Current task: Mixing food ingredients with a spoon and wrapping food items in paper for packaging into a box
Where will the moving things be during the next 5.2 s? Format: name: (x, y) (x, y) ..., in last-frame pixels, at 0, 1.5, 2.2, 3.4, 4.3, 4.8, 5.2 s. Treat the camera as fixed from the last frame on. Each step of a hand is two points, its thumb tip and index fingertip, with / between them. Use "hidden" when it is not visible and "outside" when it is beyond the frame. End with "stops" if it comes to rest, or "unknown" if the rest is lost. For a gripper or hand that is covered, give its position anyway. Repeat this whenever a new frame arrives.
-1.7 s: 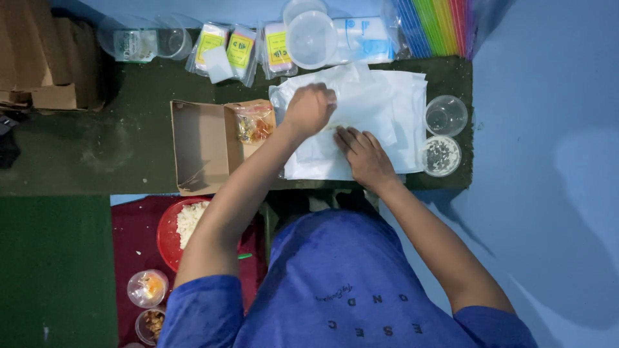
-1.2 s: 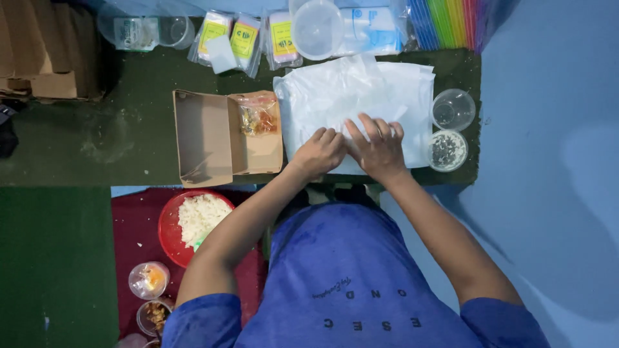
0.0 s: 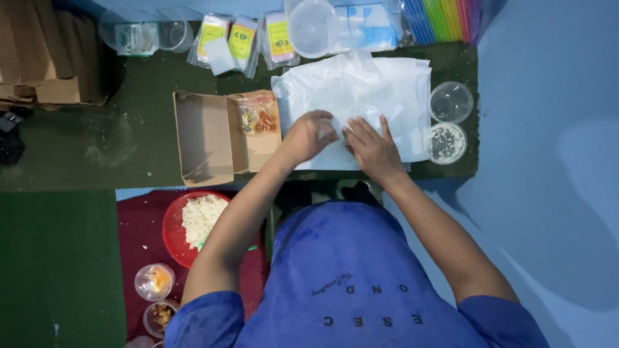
left hand: (336, 138)/(336, 135) (328, 130)/(317, 125) (336, 132)/(341, 121) (344, 134)/(335, 106) (329, 121)/(326, 124) (341, 141)/(343, 133) (349, 149)/(338, 134)
right hand: (344, 145)/(344, 129) (348, 143)/(344, 134) (370, 110)/(372, 89) (340, 129)/(342, 123) (350, 137)/(354, 134) (348, 135)/(362, 124) (355, 123)/(356, 124)

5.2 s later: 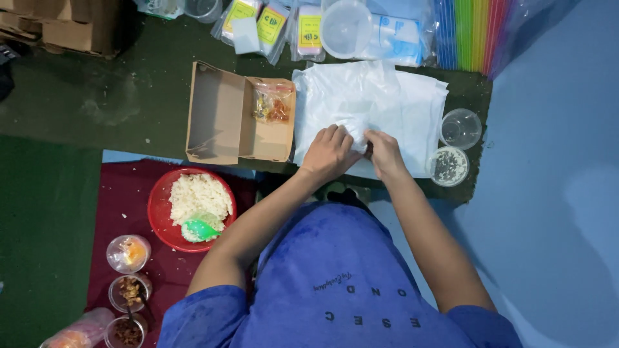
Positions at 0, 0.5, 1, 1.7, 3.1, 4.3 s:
white paper-wrapped rice packet: (353, 128) (344, 128) (332, 129) (277, 126) (272, 130) (265, 132)
left hand: (356, 154)/(349, 138) (344, 140)/(330, 120) (327, 128)/(328, 120) (274, 125)/(265, 120) (288, 116)/(275, 96) (214, 167)/(204, 142)
right hand: (364, 130)/(364, 131) (360, 121)/(354, 127) (347, 124)/(342, 116) (333, 135)/(335, 123) (335, 147)/(335, 140) (292, 168)/(280, 149)

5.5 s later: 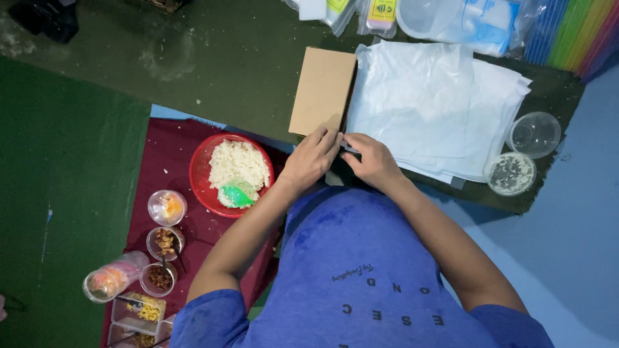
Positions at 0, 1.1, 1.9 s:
brown cardboard food box: (323, 93) (327, 90) (212, 58)
left hand: (333, 146)/(340, 137) (346, 128)/(315, 92) (226, 97)/(194, 55)
right hand: (342, 153)/(340, 135) (355, 149)/(359, 127) (353, 142)/(354, 118)

